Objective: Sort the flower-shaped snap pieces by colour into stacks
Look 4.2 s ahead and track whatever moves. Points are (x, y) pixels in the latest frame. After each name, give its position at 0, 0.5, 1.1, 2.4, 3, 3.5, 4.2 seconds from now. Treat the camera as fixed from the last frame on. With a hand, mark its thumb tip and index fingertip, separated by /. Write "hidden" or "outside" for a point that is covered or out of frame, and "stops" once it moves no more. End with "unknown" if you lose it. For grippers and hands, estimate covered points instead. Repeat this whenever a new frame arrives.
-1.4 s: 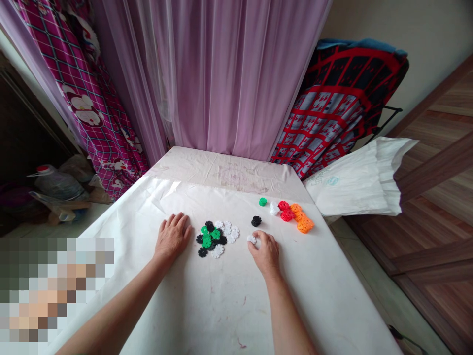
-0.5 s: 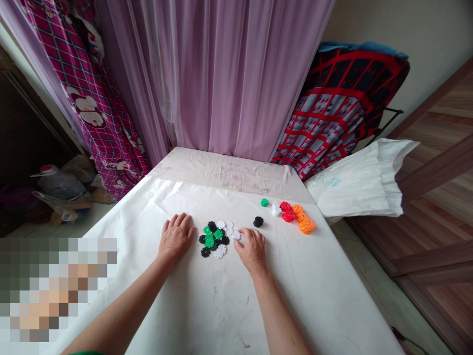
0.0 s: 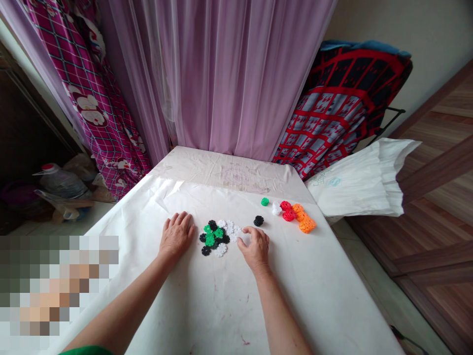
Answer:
white flower snap piece: (234, 237) (234, 237) (234, 237) (233, 236) (234, 237) (256, 240) (253, 242)
right hand: (244, 237)/(246, 232) (256, 240)/(258, 232) (255, 241)/(256, 232) (234, 239)/(233, 235) (236, 240)/(237, 236) (255, 240)/(259, 234) (248, 242)/(248, 239)

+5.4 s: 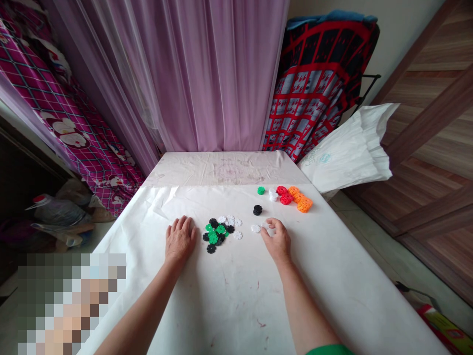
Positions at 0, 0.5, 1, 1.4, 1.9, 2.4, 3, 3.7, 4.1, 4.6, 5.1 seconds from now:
white flower snap piece: (271, 231) (257, 228) (257, 228) (257, 228) hidden hidden hidden hidden hidden hidden hidden
white flower snap piece: (238, 235) (238, 235) (237, 237) (237, 237) (256, 231) (256, 228) (256, 228) (255, 228) hidden hidden hidden
white flower snap piece: (238, 222) (238, 222) (238, 222) (238, 222) (238, 222) (238, 222) (240, 222) (267, 229) (256, 227) stops
right hand: (262, 228)/(264, 222) (256, 229)/(256, 222) (236, 239)/(235, 234) (237, 239)/(237, 233) (250, 231)/(253, 225) (256, 229)/(259, 222) (240, 226)/(239, 220) (263, 228)/(266, 220) (259, 229)/(259, 220) (210, 244)/(208, 231) (229, 220)/(224, 215)

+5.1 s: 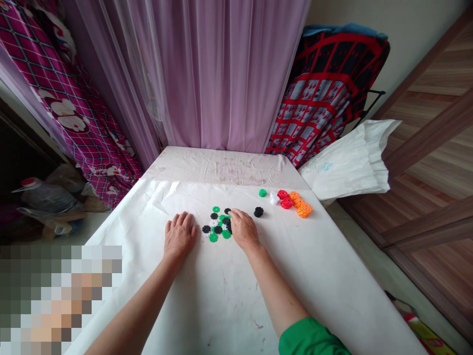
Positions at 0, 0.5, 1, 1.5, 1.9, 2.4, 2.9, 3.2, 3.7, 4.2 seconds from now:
green flower snap piece: hidden (233, 232) (235, 235) (237, 238) (259, 210) (263, 190) stops
right hand: (230, 219)/(225, 214) (238, 243)/(232, 238) (238, 239)/(233, 235) (237, 239)/(234, 238) (261, 209)/(257, 205) (263, 188)/(263, 189) (269, 187)/(264, 185) (259, 191)/(258, 186) (257, 190)/(255, 188) (228, 227)/(231, 222)

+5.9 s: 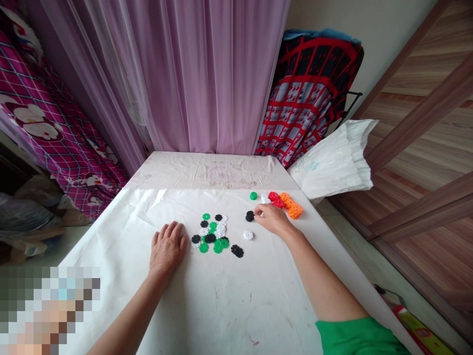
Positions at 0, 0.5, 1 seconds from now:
black flower snap piece: (239, 252) (239, 251) (254, 211)
right hand: (256, 219)/(253, 217) (241, 254)/(237, 247) (256, 214)/(255, 211)

